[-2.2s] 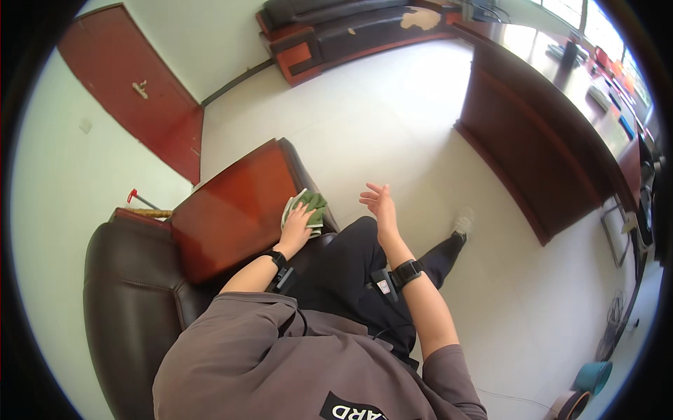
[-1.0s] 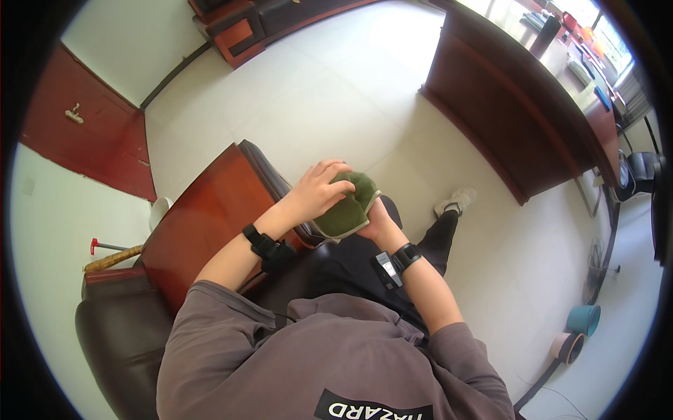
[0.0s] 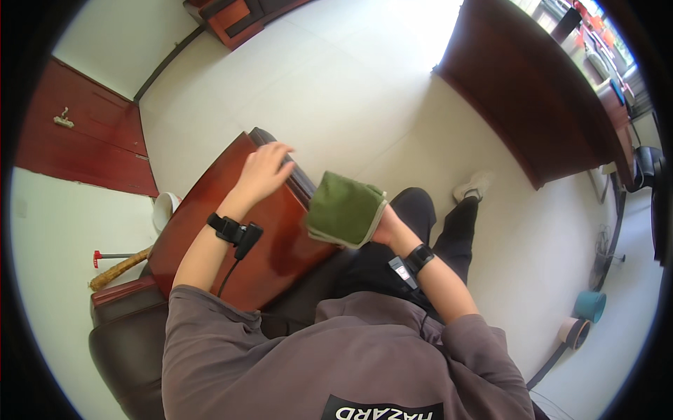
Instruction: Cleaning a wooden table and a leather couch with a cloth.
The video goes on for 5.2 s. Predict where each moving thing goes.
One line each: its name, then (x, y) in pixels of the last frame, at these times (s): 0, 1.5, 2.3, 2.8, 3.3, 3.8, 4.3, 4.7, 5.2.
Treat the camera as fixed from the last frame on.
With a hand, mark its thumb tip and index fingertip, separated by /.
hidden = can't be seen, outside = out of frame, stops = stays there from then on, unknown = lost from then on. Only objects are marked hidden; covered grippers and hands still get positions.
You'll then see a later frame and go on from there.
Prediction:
green cleaning cloth: (345, 211) (316, 189) (309, 180) (319, 192) (343, 229) (355, 222) (334, 194) (340, 200) (324, 200)
left hand: (291, 161)/(290, 147) (241, 177)/(231, 156) (240, 172)/(234, 148) (238, 172)/(235, 148) (236, 169)/(232, 146) (245, 166)/(240, 143) (243, 167)/(238, 144) (248, 161)/(240, 142) (249, 158)/(242, 138)
right hand: (362, 187)/(342, 192) (313, 185)/(309, 198) (310, 176)/(307, 182) (325, 188)/(314, 195) (345, 230)/(345, 230) (344, 216)/(338, 228) (338, 188)/(328, 197) (343, 194)/(338, 196) (331, 213)/(318, 190)

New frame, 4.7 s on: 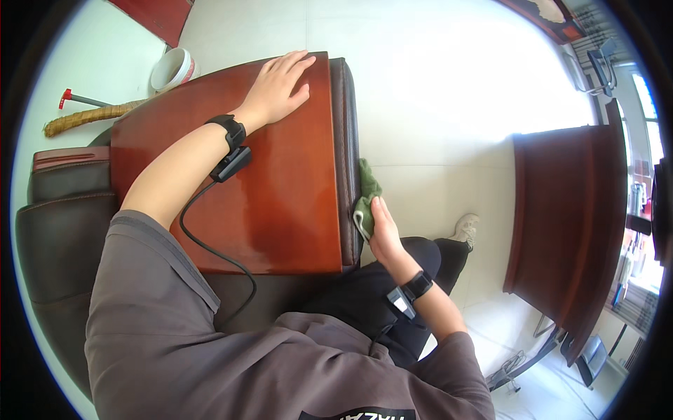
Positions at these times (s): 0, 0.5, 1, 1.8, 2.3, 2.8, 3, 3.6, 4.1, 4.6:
green cleaning cloth: (366, 194) (356, 190) (341, 89) (281, 117) (293, 57) outside outside (77, 83) (49, 117) (58, 179)
left hand: (304, 82)/(312, 55) (309, 80)/(319, 53) (303, 101)/(314, 66) (314, 159)/(324, 122) (319, 162)/(324, 127) (268, 76)/(271, 73) (180, 15)/(180, 17) (57, 104)/(57, 101) (48, 257)/(49, 277) (49, 251)/(47, 270)
right hand: (375, 194)/(365, 187) (352, 209)/(359, 176) (336, 99)/(342, 73) (271, 102)/(278, 117) (293, 30)/(275, 50) outside outside (85, 77)/(78, 99) (46, 111)/(43, 131) (62, 195)/(56, 202)

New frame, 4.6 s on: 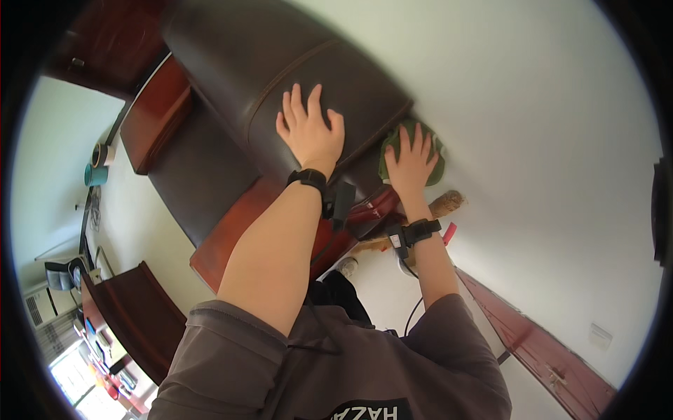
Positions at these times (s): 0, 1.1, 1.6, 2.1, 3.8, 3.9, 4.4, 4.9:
green cleaning cloth: (412, 153) (361, 211) (346, 221) (419, 232) (403, 190) (401, 184) (354, 226) (391, 214)
left hand: (328, 108)/(318, 85) (331, 103)/(321, 80) (329, 100)/(320, 77) (315, 94)/(308, 72) (319, 95)/(310, 73) (319, 97)/(310, 74) stops
right hand: (390, 145)/(403, 124) (345, 218)/(336, 202) (330, 229)/(326, 218) (449, 229)/(438, 210) (399, 186)/(406, 177) (413, 180)/(406, 169) (379, 208)/(370, 201) (382, 206)/(389, 199)

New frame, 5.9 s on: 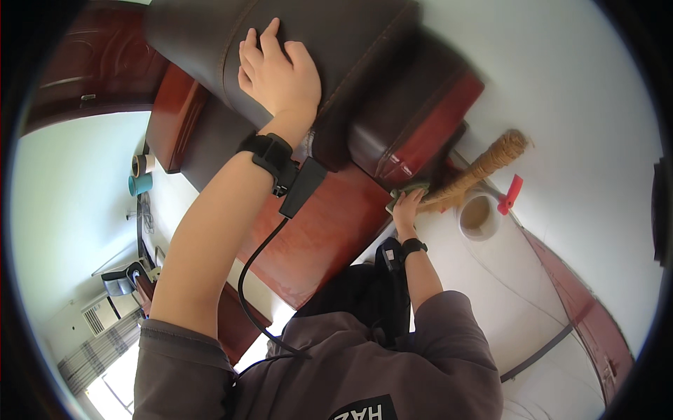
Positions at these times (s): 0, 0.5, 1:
green cleaning cloth: (406, 194) (416, 184) (391, 211)
left hand: (289, 40)/(278, 18) (283, 22)/(268, 6) (319, 107)/(301, 71)
right hand: (403, 188)/(421, 183) (420, 176)/(425, 175) (390, 208)/(397, 202)

